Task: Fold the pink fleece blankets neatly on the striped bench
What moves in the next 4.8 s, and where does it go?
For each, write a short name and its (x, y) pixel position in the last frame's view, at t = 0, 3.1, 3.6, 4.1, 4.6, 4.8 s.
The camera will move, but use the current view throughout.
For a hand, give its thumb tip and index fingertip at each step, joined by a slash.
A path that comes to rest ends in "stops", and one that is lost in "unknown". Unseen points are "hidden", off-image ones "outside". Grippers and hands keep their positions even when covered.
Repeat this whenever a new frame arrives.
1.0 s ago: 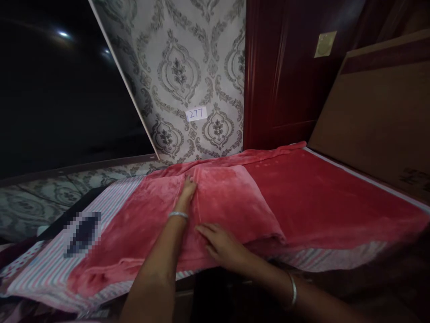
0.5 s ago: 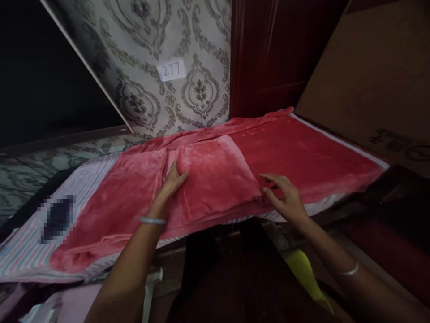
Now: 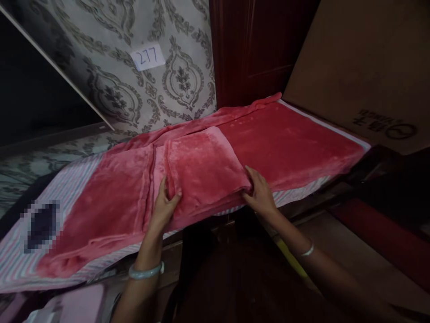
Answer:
pink fleece blanket: (165, 187) (161, 190) (163, 191) (160, 192) (158, 192) (153, 193)
left hand: (181, 190)/(167, 174) (167, 160)/(160, 153) (167, 187)/(162, 171) (167, 196)/(158, 178) (164, 194)/(156, 177) (175, 185)/(166, 169)
right hand: (243, 189)/(244, 166) (252, 195)/(241, 175) (252, 195)/(241, 175) (249, 195)/(240, 178) (245, 195)/(238, 180) (232, 184)/(226, 165)

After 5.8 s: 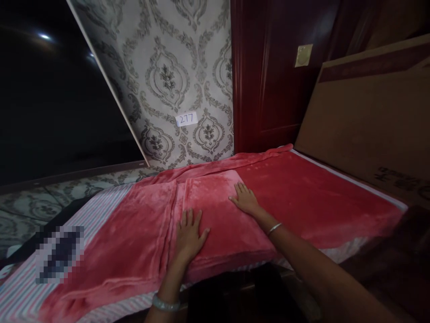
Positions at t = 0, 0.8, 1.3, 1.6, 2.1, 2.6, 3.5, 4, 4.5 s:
pink fleece blanket: (171, 233) (171, 233) (171, 233) (171, 233) (171, 233) (171, 233) (180, 224) (127, 235) (121, 248)
left hand: (206, 228)/(199, 212) (203, 191)/(197, 184) (205, 191)/(197, 185) (204, 191)/(198, 185) (177, 221)/(170, 208) (186, 227)/(183, 213) (204, 268)/(200, 233) (160, 255)/(148, 249) (127, 285)/(139, 278)
right hand: (230, 196)/(234, 184) (225, 183)/(228, 177) (226, 185)/(229, 179) (226, 184)/(229, 179) (226, 184)/(230, 178) (249, 195)/(250, 188) unknown

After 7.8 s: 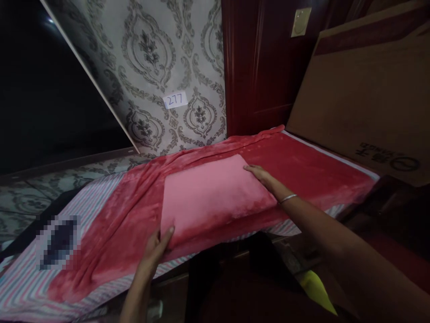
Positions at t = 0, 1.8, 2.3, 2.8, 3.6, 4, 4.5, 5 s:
left hand: (175, 224)/(169, 220) (171, 179)/(168, 175) unknown
right hand: (244, 165)/(244, 162) (253, 179)/(251, 171) (247, 170)/(249, 156) (258, 177)/(257, 169) (270, 199)/(266, 191) (271, 201)/(267, 190) (268, 199)/(261, 184) (264, 195)/(256, 188)

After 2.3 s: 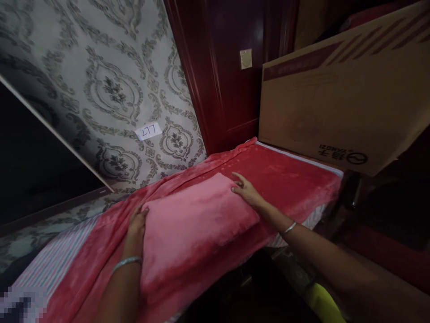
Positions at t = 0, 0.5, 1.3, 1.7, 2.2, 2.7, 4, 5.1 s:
right hand: (230, 190)/(230, 175) (241, 196)/(240, 186) (256, 220)/(251, 210) (259, 220)/(253, 207) (255, 219)/(246, 202) (249, 215)/(242, 208) (252, 227)/(253, 227) (259, 225)/(255, 214)

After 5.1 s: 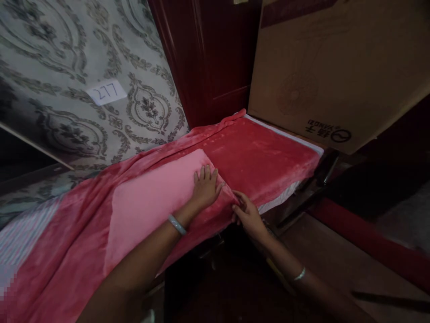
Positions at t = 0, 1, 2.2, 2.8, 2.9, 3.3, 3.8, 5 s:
pink fleece blanket: (165, 208) (169, 210) (170, 208) (171, 208) (170, 208) (171, 205) (172, 203) (167, 212)
left hand: (223, 182)/(216, 170) (163, 267)/(168, 258) (169, 251)/(172, 240) (146, 266)/(146, 263) (154, 261)/(154, 255) (155, 247)/(157, 242) (144, 235)/(151, 234) (104, 265)/(111, 257)
right hand: (231, 205)/(230, 193) (202, 227)/(190, 218) (201, 220)/(187, 211) (208, 223)/(195, 218) (206, 236)/(193, 236) (205, 221)/(198, 219) (203, 205)/(203, 207) (228, 205)/(217, 188)

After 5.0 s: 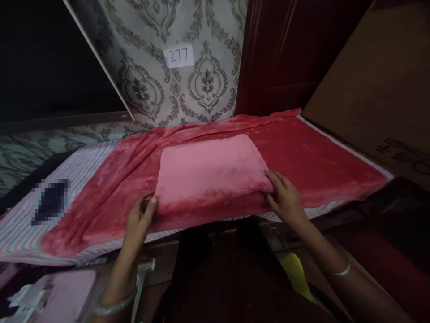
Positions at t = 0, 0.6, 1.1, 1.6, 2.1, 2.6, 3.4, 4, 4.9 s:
left hand: (158, 197)/(156, 195) (158, 195)/(152, 187) (212, 191)/(208, 172) (212, 190)/(208, 172) (190, 189)/(182, 176) (194, 149)/(187, 140) (186, 151)/(184, 148) (178, 150)/(180, 149) unknown
right hand: (267, 191)/(264, 171) (268, 195)/(264, 178) (222, 187)/(220, 169) (222, 186)/(219, 169) (220, 185)/(219, 170) (220, 144)/(221, 134) (228, 147)/(229, 143) (228, 147)/(228, 142) (247, 153)/(245, 145)

